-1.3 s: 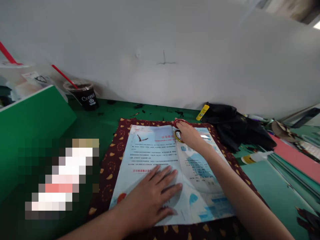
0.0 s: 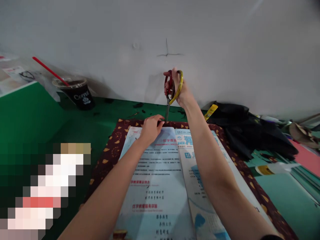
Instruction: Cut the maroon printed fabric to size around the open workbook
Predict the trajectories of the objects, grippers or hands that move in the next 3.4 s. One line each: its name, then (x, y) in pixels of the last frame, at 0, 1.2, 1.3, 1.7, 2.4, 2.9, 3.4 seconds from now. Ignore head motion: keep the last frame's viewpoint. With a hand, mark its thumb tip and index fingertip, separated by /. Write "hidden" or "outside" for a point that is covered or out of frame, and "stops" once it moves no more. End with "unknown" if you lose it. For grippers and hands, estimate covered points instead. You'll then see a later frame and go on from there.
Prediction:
right hand: (176, 63)/(166, 75) (174, 71)/(170, 84) (173, 70)/(170, 84) (174, 71)/(171, 84) (175, 72)/(171, 84) stops

